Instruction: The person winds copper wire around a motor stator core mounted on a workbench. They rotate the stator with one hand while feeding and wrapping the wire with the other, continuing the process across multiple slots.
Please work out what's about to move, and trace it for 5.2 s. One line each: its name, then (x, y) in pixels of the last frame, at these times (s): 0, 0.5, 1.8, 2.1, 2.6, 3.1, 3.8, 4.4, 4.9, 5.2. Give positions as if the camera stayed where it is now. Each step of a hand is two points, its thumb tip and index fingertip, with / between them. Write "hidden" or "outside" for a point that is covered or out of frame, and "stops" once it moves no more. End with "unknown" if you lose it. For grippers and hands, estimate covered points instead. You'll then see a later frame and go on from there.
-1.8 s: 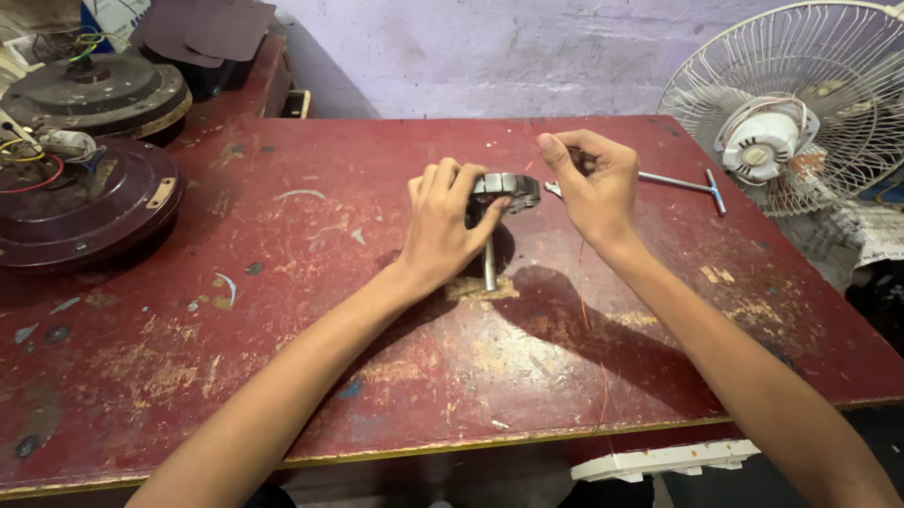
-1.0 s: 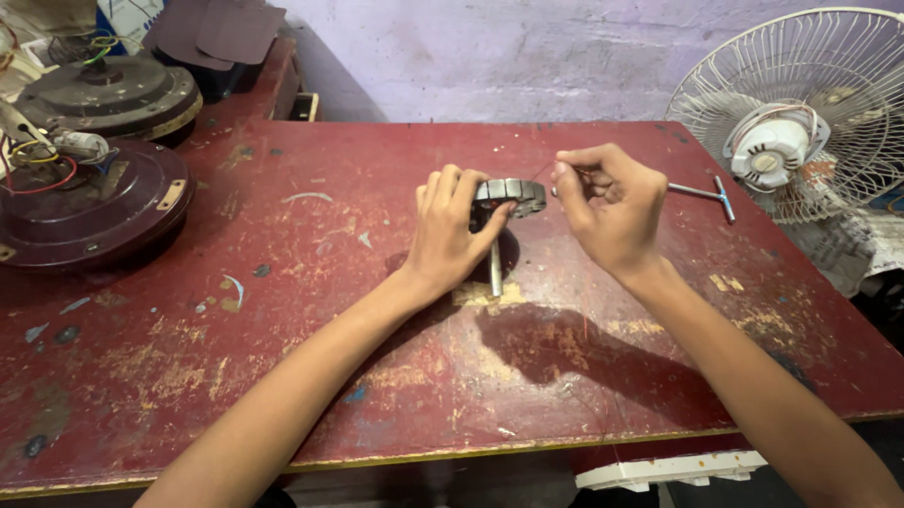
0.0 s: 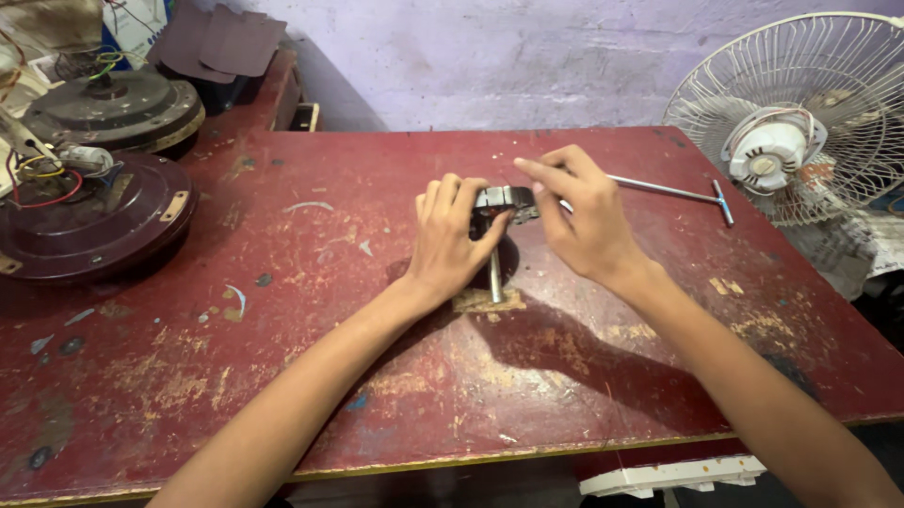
thin copper wire: (582, 303) (562, 313) (556, 325) (566, 346) (566, 345) (607, 351) (622, 352) (614, 348) (592, 334) (593, 350)
left hand: (505, 218)/(485, 189) (506, 216)/(494, 178) (494, 231)/(497, 184) (486, 236)/(486, 191) (488, 217)/(488, 185) (497, 222)/(492, 178) (508, 215)/(492, 185) (507, 216)/(491, 186) (504, 220)/(490, 186) (504, 225)/(492, 185)
right hand: (538, 184)/(519, 161) (516, 212)/(506, 187) (502, 222)/(502, 210) (499, 237)/(498, 228) (499, 253)/(498, 241) (531, 226)/(528, 220) (532, 203)/(542, 197) (530, 191)/(533, 186) (531, 237)/(533, 234) (507, 262)/(504, 259)

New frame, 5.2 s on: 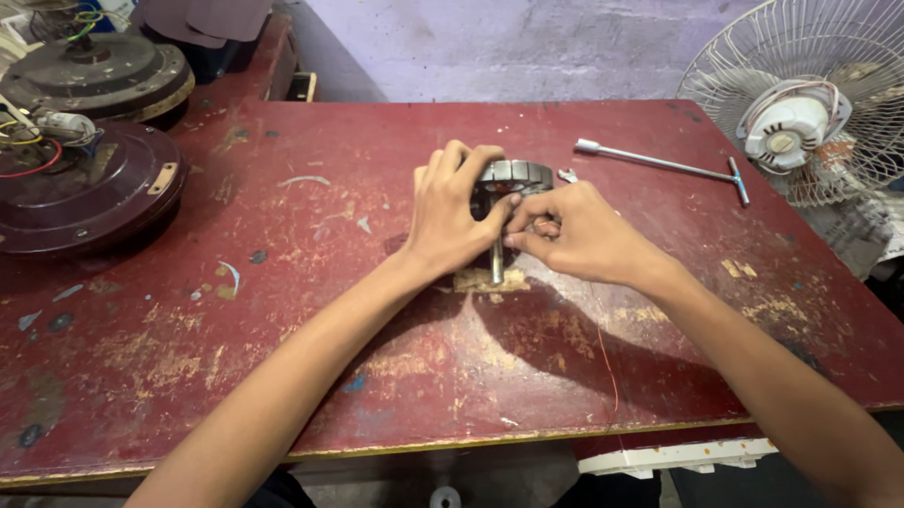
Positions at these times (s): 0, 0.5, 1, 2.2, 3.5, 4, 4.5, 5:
thin copper wire: (600, 332) (618, 331) (624, 320) (594, 289) (604, 286) (603, 300) (610, 307) (610, 316)
left hand: (510, 201)/(498, 158) (517, 195)/(500, 155) (530, 202)/(497, 160) (533, 205)/(496, 156) (513, 199)/(489, 167) (515, 190)/(484, 161) (505, 195)/(489, 155) (494, 212)/(492, 165)
right hand: (512, 240)/(509, 236) (543, 185)/(545, 183) (539, 162)/(545, 156) (508, 129)/(522, 122) (515, 122)/(529, 123) (493, 165)/(498, 159) (505, 179)/(499, 160) (522, 230)/(515, 231)

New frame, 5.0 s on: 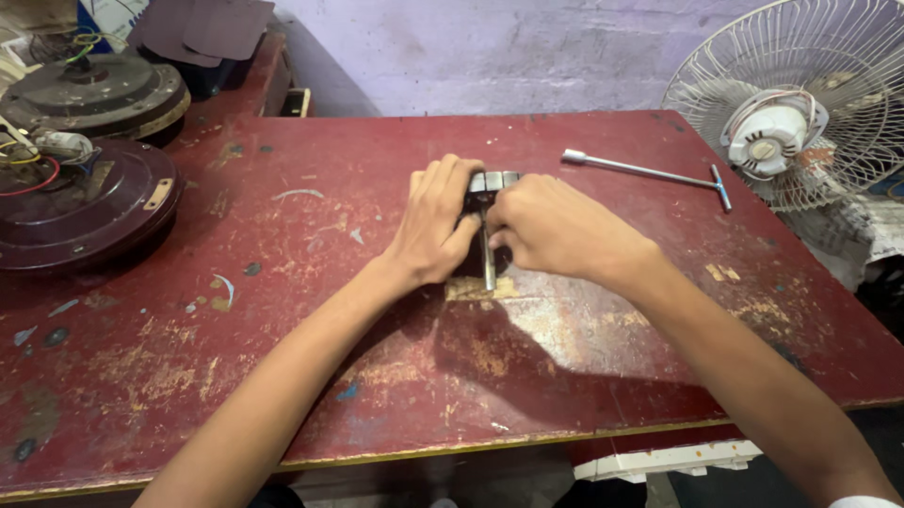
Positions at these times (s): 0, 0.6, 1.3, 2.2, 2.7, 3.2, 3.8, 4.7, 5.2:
thin copper wire: (595, 317) (575, 327) (594, 302) (582, 291) (568, 290) (554, 293) (552, 288) (547, 282) (554, 292)
left hand: (481, 218)/(478, 173) (492, 209)/(481, 164) (491, 204)/(482, 165) (494, 208)/(480, 166) (491, 210)/(484, 166) (504, 221)/(470, 157) (504, 422)/(489, 365) (471, 370)/(468, 336) (513, 201)/(498, 157)
right hand: (508, 235)/(502, 236) (531, 263)/(508, 270) (534, 162)/(539, 149) (513, 161)/(523, 144) (502, 156)/(509, 140) (504, 154)/(504, 145) (505, 149)/(504, 141) (500, 145)/(498, 138) (512, 143)/(499, 139)

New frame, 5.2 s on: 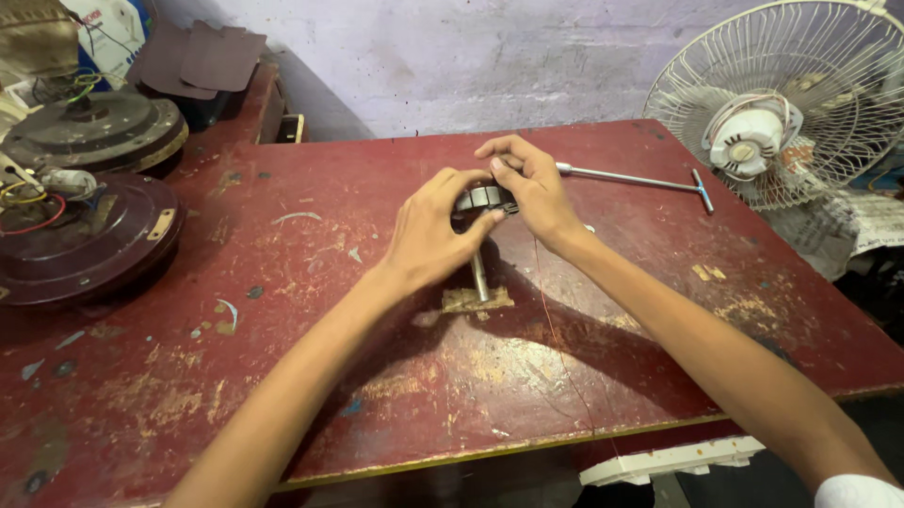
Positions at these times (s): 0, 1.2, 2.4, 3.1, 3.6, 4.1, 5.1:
thin copper wire: (544, 303) (537, 306) (543, 303) (559, 325) (550, 311) (550, 301) (545, 288)
left hand: (498, 218)/(482, 177) (482, 225)/(468, 165) (472, 223)/(464, 192) (477, 225)/(464, 194) (468, 217)/(451, 192) stops
right hand: (495, 163)/(482, 160) (484, 185)/(471, 179) (506, 232)/(489, 225) (521, 264)/(512, 269) (528, 232)/(530, 242) (517, 199)/(524, 214) (497, 193)/(494, 165)

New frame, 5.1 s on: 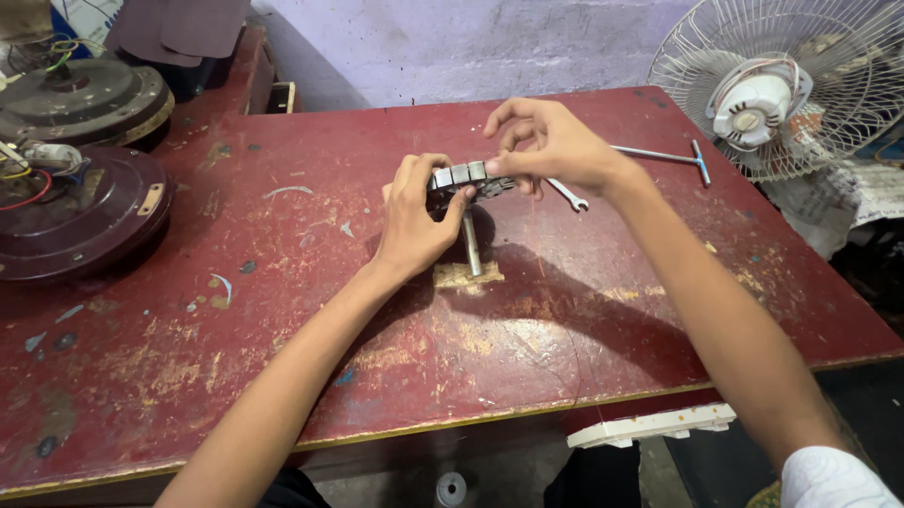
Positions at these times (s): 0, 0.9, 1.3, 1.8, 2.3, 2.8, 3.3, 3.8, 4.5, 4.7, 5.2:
slotted metal stator core with shaft: (465, 181) (462, 183) (450, 193) (446, 194) (441, 194) (454, 186) (460, 187) (463, 185) (459, 185) (470, 182) (470, 185)
thin copper wire: (540, 268) (544, 280) (543, 281) (539, 316) (538, 273) (535, 231) (550, 134) (527, 286) (481, 368) (484, 367) (485, 351)
left hand: (469, 193)/(449, 169) (463, 192)/(424, 146) (535, 264)/(527, 278) (516, 228)/(519, 235) (442, 193)/(417, 186) (476, 191)/(432, 158) (468, 191)/(455, 167) (477, 193)/(454, 173) (471, 196)/(440, 131) (463, 206)/(461, 159) (453, 211)/(456, 162)
right hand: (492, 170)/(489, 140) (525, 180)/(525, 199) (508, 149)/(502, 170) (537, 283)/(530, 290) (541, 211)/(534, 220) (568, 104)/(563, 125) (624, 28)/(609, 86) (508, 144)/(520, 143) (479, 183)/(478, 179) (465, 210)/(466, 209) (471, 207)/(480, 225)

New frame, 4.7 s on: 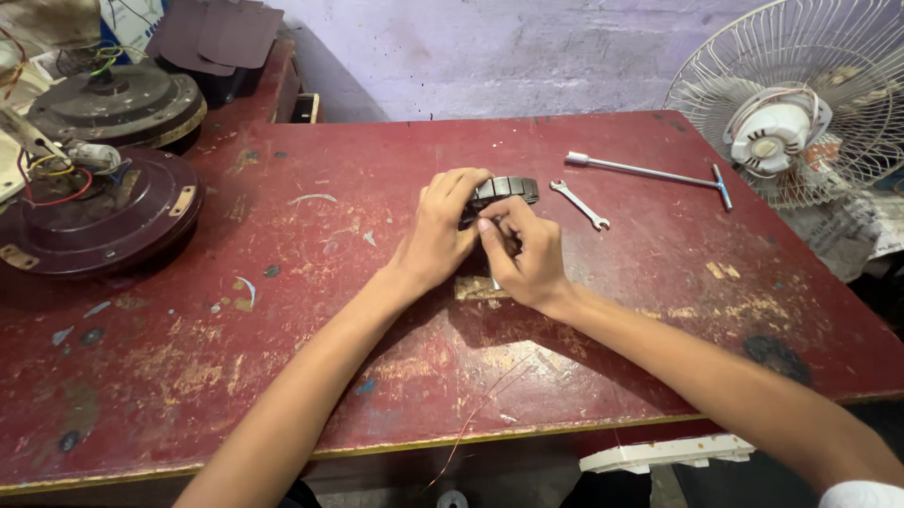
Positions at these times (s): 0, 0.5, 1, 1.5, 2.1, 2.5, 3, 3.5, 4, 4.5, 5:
thin copper wire: (501, 378) (503, 362) (519, 364) (511, 365) (520, 357) (513, 354) (527, 356) (522, 357) stops
left hand: (485, 220)/(486, 174) (476, 224)/(480, 176) (478, 229)/(483, 170) (479, 232)/(479, 167) (463, 214)/(472, 177) (456, 220)/(475, 179) (457, 219)/(476, 178) (490, 210)/(486, 177) (486, 213)/(482, 178) (486, 221)/(486, 176) (487, 222)/(486, 177)
right hand: (487, 223)/(488, 223) (493, 220)/(501, 239) (498, 225)/(505, 246) (486, 234)/(510, 252) (487, 225)/(507, 252) (484, 228)/(506, 252) (492, 227)/(512, 252) (496, 225)/(515, 249) (487, 242)/(506, 263) (484, 253)/(503, 271) (484, 258)/(501, 274)

